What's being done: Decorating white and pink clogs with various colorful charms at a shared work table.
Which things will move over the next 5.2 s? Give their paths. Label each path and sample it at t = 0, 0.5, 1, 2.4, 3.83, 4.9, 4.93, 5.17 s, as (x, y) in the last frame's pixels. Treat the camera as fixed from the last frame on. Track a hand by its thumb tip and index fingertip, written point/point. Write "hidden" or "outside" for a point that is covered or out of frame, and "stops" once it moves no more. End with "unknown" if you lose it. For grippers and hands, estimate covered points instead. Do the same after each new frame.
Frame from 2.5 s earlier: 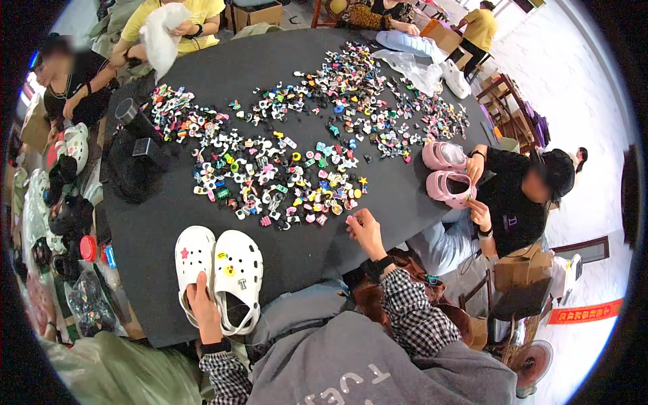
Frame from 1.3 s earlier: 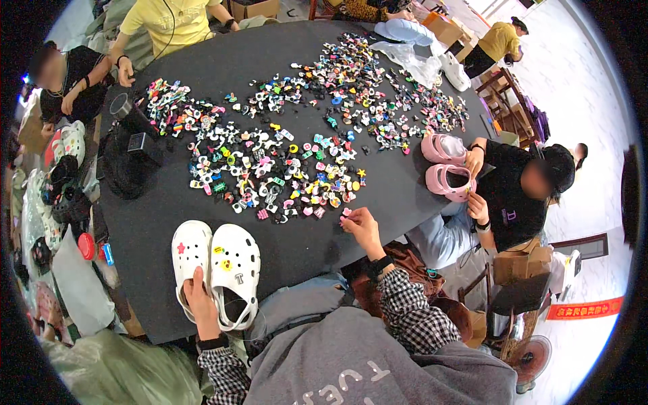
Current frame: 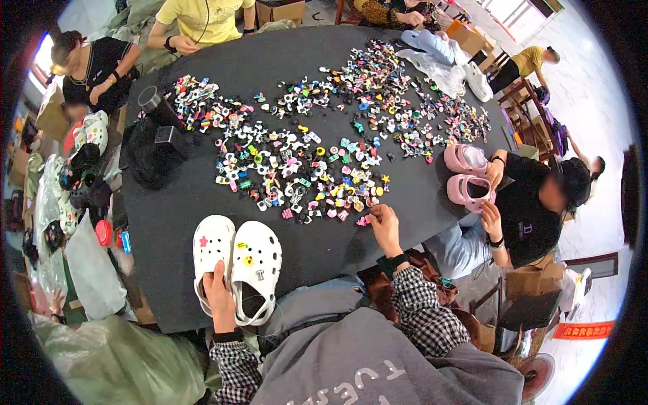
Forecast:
small pink and red charm: hidden hidden hidden hidden hidden (372, 151) (373, 151) (387, 159)
right hand: (370, 215)/(373, 212) (361, 222)/(366, 216) (363, 217)/(367, 214) (367, 218)/(371, 214) (358, 188)/(361, 174) (379, 149)/(373, 147) (382, 150)/(376, 147) (391, 160)/(388, 159)

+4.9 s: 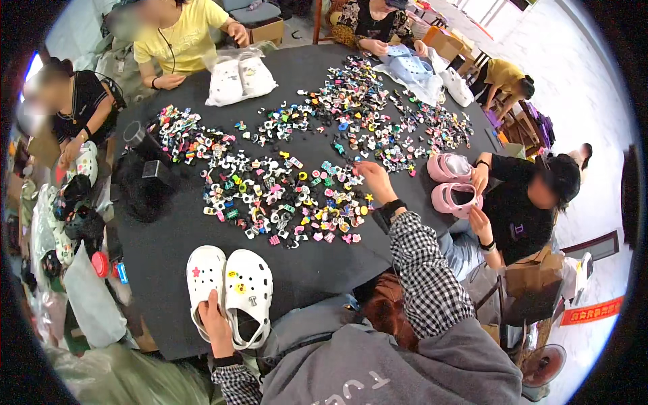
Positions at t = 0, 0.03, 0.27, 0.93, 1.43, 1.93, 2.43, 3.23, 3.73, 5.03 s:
small pink and red charm: (356, 170) (357, 171) (372, 176) (365, 177) (361, 173) (365, 176) (365, 178) hidden hidden hidden
right hand: (363, 168)/(358, 166) (366, 168)/(360, 166) (377, 178)/(373, 177) (368, 179)/(368, 177) (364, 174)/(365, 172) (367, 177)/(365, 174) (371, 174)/(370, 171) (335, 203)/(331, 199) (326, 228)/(318, 216) (339, 209)/(334, 207)

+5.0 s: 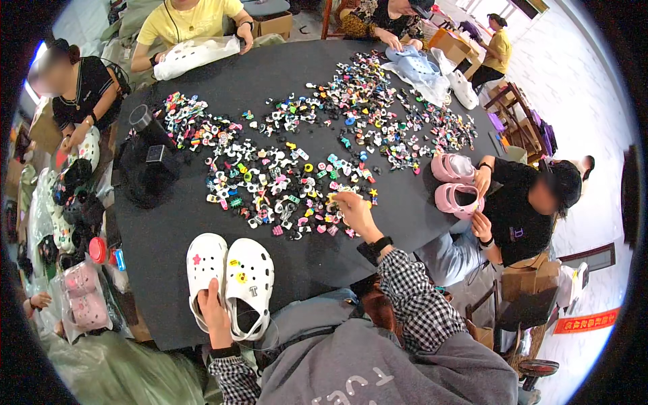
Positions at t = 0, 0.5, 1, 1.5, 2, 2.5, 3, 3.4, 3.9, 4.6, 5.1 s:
pair of pink clogs: (456, 184) (456, 184) (456, 184) (456, 184) (456, 184) (456, 184) (456, 184) (456, 184) (456, 184) (456, 184) (414, 217)
small yellow charm: (333, 197) (326, 187) (328, 185) (328, 185) hidden hidden hidden hidden hidden hidden hidden
small pale pink charm: hidden hidden hidden hidden hidden (308, 197) (318, 192) (377, 201) (373, 209) (376, 213) hidden
right hand: (341, 203)/(337, 200) (337, 190)/(331, 188) (335, 186)/(337, 181) (338, 182)/(340, 176) (313, 203)/(308, 200) (309, 202)/(309, 196) (319, 192)/(322, 190) (381, 197)/(381, 197) (377, 208)/(378, 208) (378, 219)/(381, 211) (432, 234)/(433, 231)

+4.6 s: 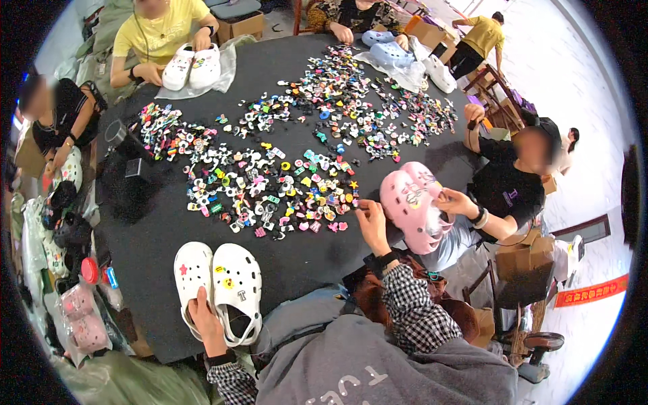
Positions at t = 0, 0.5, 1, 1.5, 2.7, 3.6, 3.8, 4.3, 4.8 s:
pair of pink clogs: (415, 205) (395, 206) (394, 205) (401, 204) (215, 247) (59, 255) stops
left hand: (199, 291)/(203, 293) (195, 290)/(201, 296) (199, 289)/(201, 292) (214, 282)/(217, 278) (220, 281)/(220, 274) (225, 279)/(228, 272) (230, 281)/(232, 275) (211, 288)/(215, 285) (200, 290)/(203, 289)
right hand: (358, 211)/(361, 203) (415, 221)/(415, 218) (414, 213)/(417, 207) (427, 205)/(425, 195) (223, 235)/(207, 221) (40, 271)/(41, 266) (79, 289)/(79, 286) (316, 216)/(300, 208) (344, 233)/(337, 224)

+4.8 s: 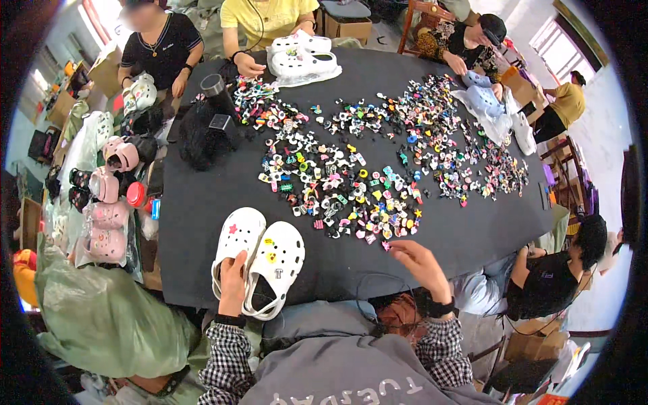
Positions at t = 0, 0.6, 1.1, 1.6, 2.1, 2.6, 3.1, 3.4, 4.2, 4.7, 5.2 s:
bright pink charm: hidden hidden hidden hidden hidden (315, 184) (321, 187) (321, 188) (328, 185) (315, 212) (291, 238)
right hand: (397, 254)/(394, 243) (325, 228)/(322, 224) (439, 253)/(435, 241) (542, 254)/(541, 247) (345, 206)/(343, 202) (323, 188)/(319, 182) (320, 188)/(322, 183) (321, 189)/(323, 182) (330, 189)/(326, 183) (317, 212)/(314, 205) (294, 239)/(287, 229)

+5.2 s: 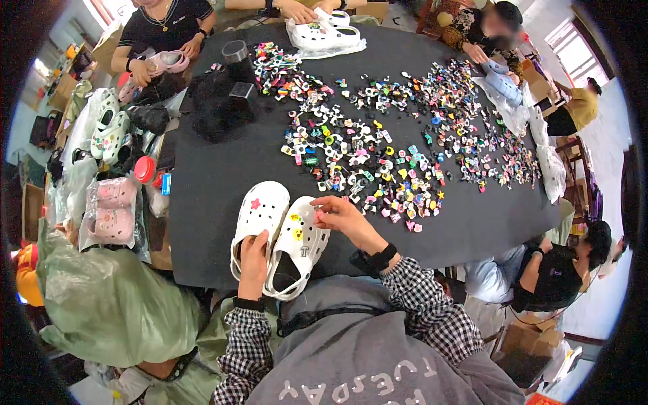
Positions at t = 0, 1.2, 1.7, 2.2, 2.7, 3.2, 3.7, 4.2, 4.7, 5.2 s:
bright pink charm: (318, 215) (339, 208) hidden hidden hidden hidden hidden hidden hidden hidden
left hand: (264, 233)/(266, 230) (256, 234)/(257, 237) (256, 232)/(258, 231) (256, 232)/(259, 235) (257, 231)/(261, 230) (258, 231)/(262, 227) (254, 232)/(259, 229) (251, 232)/(257, 231) (252, 230)/(258, 232) (255, 235)/(256, 235)
right hand: (322, 215)/(314, 205) (341, 208)/(340, 202) (358, 173)/(363, 169) (351, 167)/(351, 161) (357, 174)/(354, 168) (373, 215)/(372, 208) (370, 222)/(372, 210) (366, 221)/(369, 199) stops

